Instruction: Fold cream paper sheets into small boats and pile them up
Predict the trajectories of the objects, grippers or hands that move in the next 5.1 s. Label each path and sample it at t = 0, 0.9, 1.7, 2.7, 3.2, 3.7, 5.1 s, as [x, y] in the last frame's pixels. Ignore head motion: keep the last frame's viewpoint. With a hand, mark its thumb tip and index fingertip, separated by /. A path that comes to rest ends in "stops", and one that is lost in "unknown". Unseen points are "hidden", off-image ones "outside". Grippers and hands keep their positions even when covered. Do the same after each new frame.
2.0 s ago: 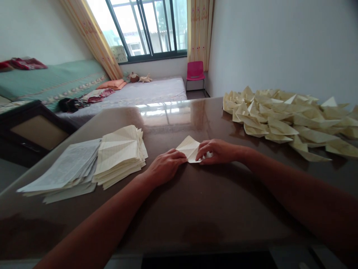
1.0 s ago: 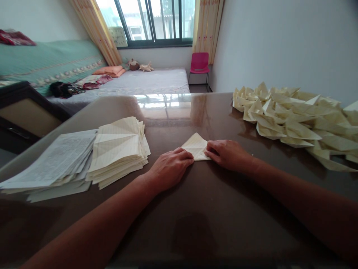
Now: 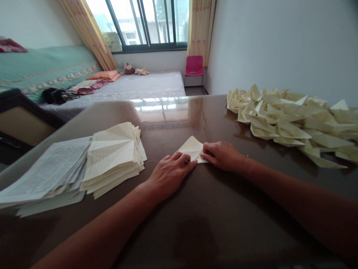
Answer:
folded cream paper sheet: [193, 150] [195, 149] [192, 149] [196, 158] [202, 168] [203, 164] [204, 162]
left hand: [189, 171]/[199, 163] [191, 171]/[202, 162] [179, 162]/[186, 151] [190, 177]/[199, 159] [199, 181]/[203, 178] [203, 174]/[198, 178] [201, 167]/[195, 173]
right hand: [202, 155]/[208, 156] [210, 164]/[205, 166] [206, 155]/[203, 154] [212, 151]/[198, 156] [206, 166]/[201, 166] [213, 169]/[209, 172] [225, 175]/[212, 178]

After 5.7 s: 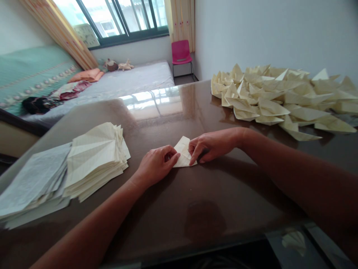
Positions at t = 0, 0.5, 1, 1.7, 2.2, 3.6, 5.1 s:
folded cream paper sheet: [184, 153] [183, 153] [183, 152] [177, 154] [180, 157] stops
left hand: [178, 156]/[175, 158] [178, 156]/[178, 155] [179, 171]/[189, 161] [181, 171]/[182, 159] [170, 155]/[178, 144] [168, 176]/[179, 165] [176, 163]/[178, 162]
right hand: [202, 163]/[192, 168] [197, 167]/[191, 167] [198, 164]/[194, 168] [189, 158]/[188, 158] [186, 148]/[185, 148] [195, 164]/[191, 160] [190, 160]/[190, 159]

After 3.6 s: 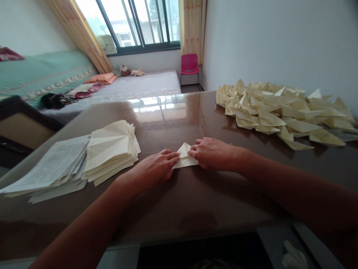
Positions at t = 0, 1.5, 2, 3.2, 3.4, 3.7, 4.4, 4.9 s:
left hand: [175, 169]/[184, 161] [183, 158]/[183, 159] [180, 153]/[180, 155] [182, 164]/[190, 157] [182, 164]/[189, 157] [178, 164]/[184, 158] [175, 164]/[180, 159] [179, 160]/[178, 160]
right hand: [198, 161]/[195, 158] [194, 157]/[194, 157] [196, 152]/[198, 153] [194, 153]/[193, 152] [192, 157]/[192, 157] [199, 155]/[202, 155] [197, 154]/[206, 152] [197, 154]/[199, 149]

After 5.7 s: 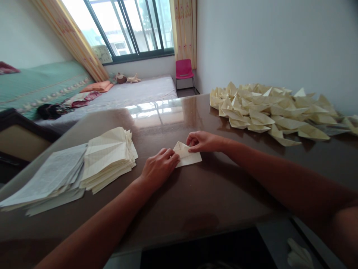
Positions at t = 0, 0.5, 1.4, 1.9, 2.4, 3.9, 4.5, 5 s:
folded cream paper sheet: [183, 155] [181, 152] [175, 143] [186, 156] [183, 159] [182, 158] [182, 158] [178, 154]
left hand: [180, 162]/[177, 159] [180, 162]/[181, 154] [166, 143]/[162, 143] [172, 154]/[171, 155] [172, 160]/[175, 158] [175, 159]/[176, 158] [180, 172]/[179, 162] [171, 164]/[174, 165]
right hand: [189, 152]/[187, 146] [181, 151]/[179, 138] [183, 134]/[181, 124] [186, 148]/[185, 145] [184, 153]/[174, 151] [192, 150]/[189, 146] [196, 159]/[190, 152] [191, 154]/[193, 156]

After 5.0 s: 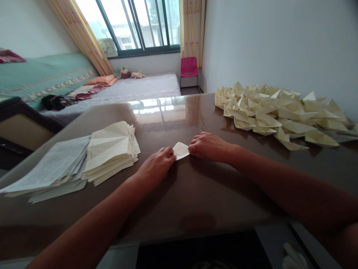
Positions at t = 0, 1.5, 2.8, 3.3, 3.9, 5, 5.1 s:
folded cream paper sheet: [181, 151] [180, 148] [186, 150] [183, 149] [182, 151] [178, 140] [181, 137]
left hand: [173, 161]/[176, 162] [180, 162]/[187, 156] [179, 154]/[184, 145] [181, 154]/[184, 142] [180, 148]/[179, 149] [174, 144]/[170, 130] [171, 143]/[167, 133]
right hand: [194, 152]/[196, 155] [190, 155]/[189, 154] [193, 150]/[192, 149] [189, 151]/[188, 149] [185, 148]/[186, 147] [190, 144]/[191, 144] [191, 142]/[192, 141]

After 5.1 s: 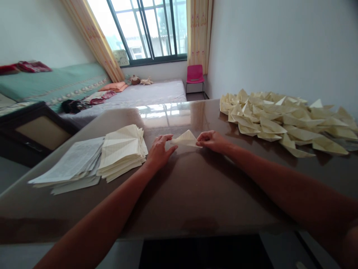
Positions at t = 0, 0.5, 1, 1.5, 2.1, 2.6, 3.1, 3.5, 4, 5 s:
folded cream paper sheet: [186, 140] [184, 142] [185, 141] [185, 142] [184, 143] [184, 145] [184, 142] [188, 150] [187, 152] [190, 157]
left hand: [177, 145]/[174, 136] [173, 140]/[172, 139] [176, 141]/[176, 141] [177, 142]/[174, 149] [178, 143]/[170, 153] [178, 142]/[170, 154] [182, 148]/[180, 136] [186, 154]/[187, 144] [185, 153]/[187, 141] [181, 159]/[184, 154]
right hand: [196, 145]/[197, 145] [195, 148]/[197, 147] [194, 146]/[197, 146] [195, 145]/[196, 146] [193, 144]/[196, 147] [192, 144]/[198, 148] [191, 143]/[197, 150] [189, 158]/[184, 138] [191, 155]/[181, 140] [197, 153]/[191, 152]

